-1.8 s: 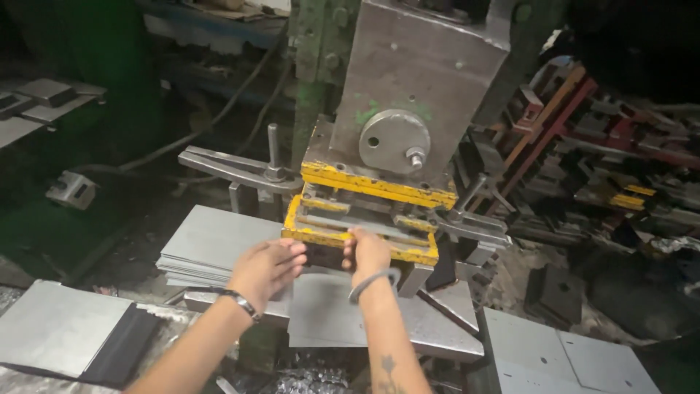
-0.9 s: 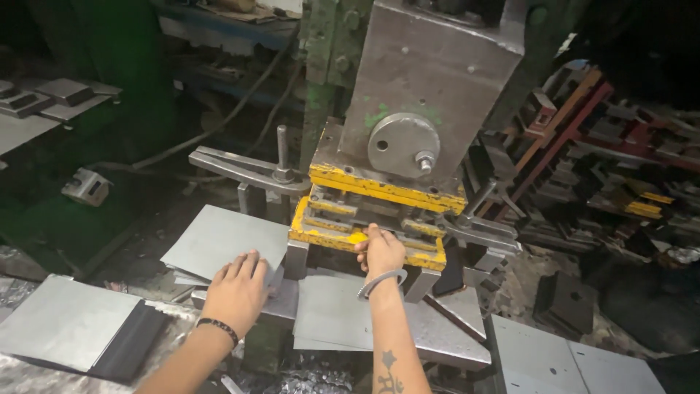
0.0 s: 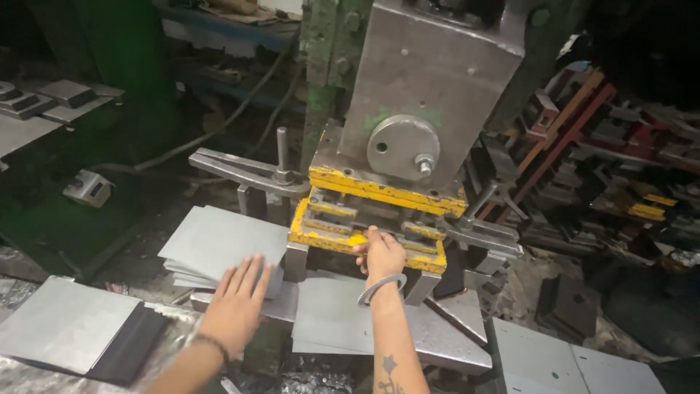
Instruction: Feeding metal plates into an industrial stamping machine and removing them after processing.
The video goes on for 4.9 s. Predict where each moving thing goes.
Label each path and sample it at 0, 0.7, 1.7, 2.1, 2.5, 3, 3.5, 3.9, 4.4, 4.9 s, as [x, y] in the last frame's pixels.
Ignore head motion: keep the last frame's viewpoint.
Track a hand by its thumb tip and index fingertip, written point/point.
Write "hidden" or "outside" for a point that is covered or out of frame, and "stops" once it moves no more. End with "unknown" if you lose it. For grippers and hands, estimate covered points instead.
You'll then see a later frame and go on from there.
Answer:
grey metal plate: [366, 228] [363, 295] [348, 317] [348, 317] [348, 317] [348, 317] [348, 317] hidden hidden hidden
grey metal plate: [224, 245] [221, 228] [369, 233] [367, 231] [367, 230] [368, 229] [363, 250] [353, 315] [344, 317] [344, 317]
grey metal plate: hidden [226, 245] [226, 245] [226, 245] [226, 245] [226, 245] [226, 245] [218, 228] [353, 287] [364, 246]
left hand: [266, 313]/[268, 261] [206, 209]/[209, 200] [279, 248]/[282, 246] [279, 275]/[263, 241] [275, 300]/[262, 252] [274, 300]/[263, 252] [274, 299]/[261, 254] [251, 249]/[255, 235] [289, 235]/[296, 246] [306, 246]/[312, 245]
right hand: [373, 228]/[366, 235] [364, 330]/[357, 340] [366, 229]/[362, 232] [374, 227]/[365, 233] [375, 227]/[366, 235] [375, 227]/[368, 233] [366, 272]/[361, 279] [354, 355]/[346, 380] [311, 346]/[306, 329] [362, 263]/[354, 266]

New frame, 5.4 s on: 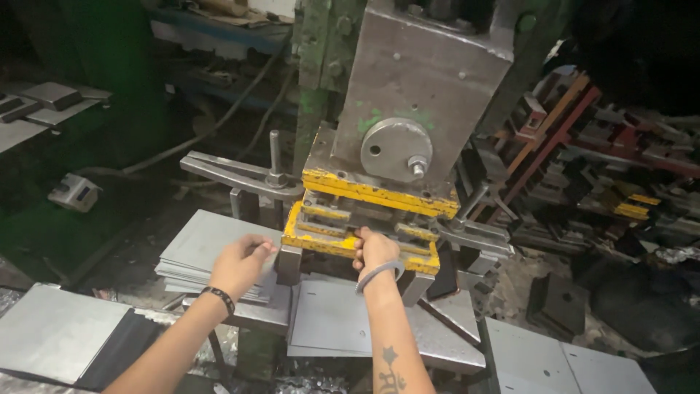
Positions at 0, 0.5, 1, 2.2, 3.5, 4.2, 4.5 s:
grey metal plate: [361, 230] [364, 230] [363, 231] [349, 314] stops
grey metal plate: [219, 243] [219, 243] [219, 243] [288, 282] [364, 228] stops
left hand: [267, 244]/[271, 244] [266, 306]/[258, 253] [264, 312]/[258, 255] [248, 208]/[251, 217] [279, 272]/[262, 239] [272, 297]/[262, 253] [272, 297]/[262, 253]
right hand: [365, 225]/[358, 230] [368, 227]/[359, 234] [371, 230]/[364, 231] [339, 348]/[327, 365] [368, 226]/[360, 235] [367, 229]/[365, 232] [369, 233]/[367, 236]

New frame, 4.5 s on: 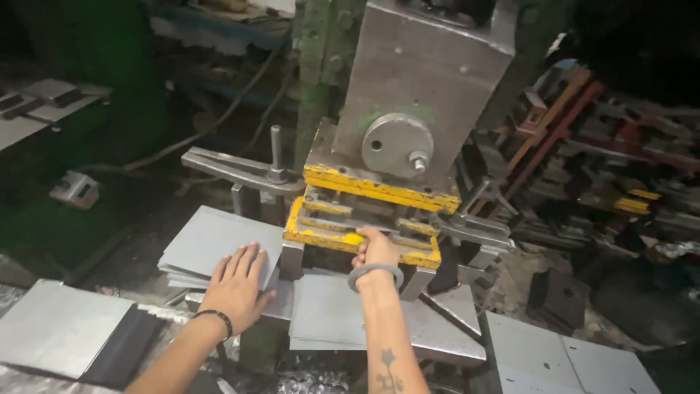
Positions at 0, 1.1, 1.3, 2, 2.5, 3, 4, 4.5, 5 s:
grey metal plate: [362, 227] [341, 311] [341, 311] [341, 311] [341, 311] [341, 311] [341, 311] [341, 311] hidden
grey metal plate: [222, 242] [342, 284] [363, 264] [362, 227] [362, 227] [363, 226] [361, 226] [360, 225] [346, 307]
left hand: [269, 296]/[259, 252] [279, 244]/[286, 248] [308, 259]/[312, 260] [265, 240]/[270, 241] [279, 286]/[257, 246] [270, 288]/[259, 248] [269, 298]/[257, 251] [268, 299]/[256, 254] [264, 290]/[255, 250]
right hand: [365, 231]/[363, 234] [301, 357]/[303, 327] [353, 297]/[345, 294] [365, 225]/[360, 230] [368, 224]/[362, 231] [369, 219]/[364, 223] [362, 236]/[359, 233] [366, 218]/[365, 224] [350, 332]/[341, 351]

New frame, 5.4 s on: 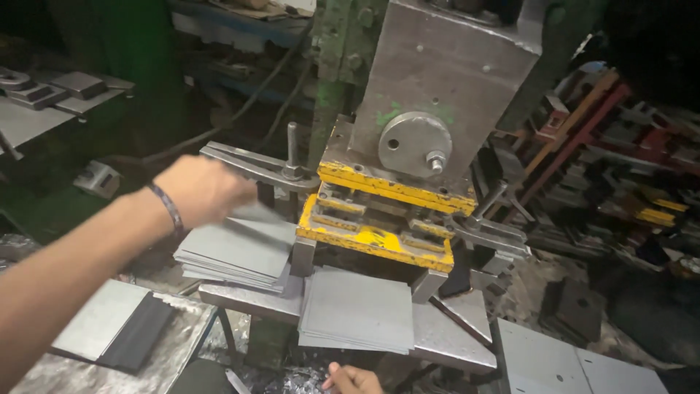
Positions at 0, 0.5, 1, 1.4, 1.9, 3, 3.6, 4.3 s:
grey metal plate: [238, 210] [228, 239] [346, 281] [373, 251] [374, 223] [374, 226] [373, 227] [362, 299]
left hand: [241, 206]/[245, 199] [256, 288]/[261, 271] [290, 223]/[283, 228] [322, 250]/[318, 253] [285, 236]/[290, 233] [282, 290]/[272, 245] [282, 306]/[272, 244] [281, 308]/[270, 246]

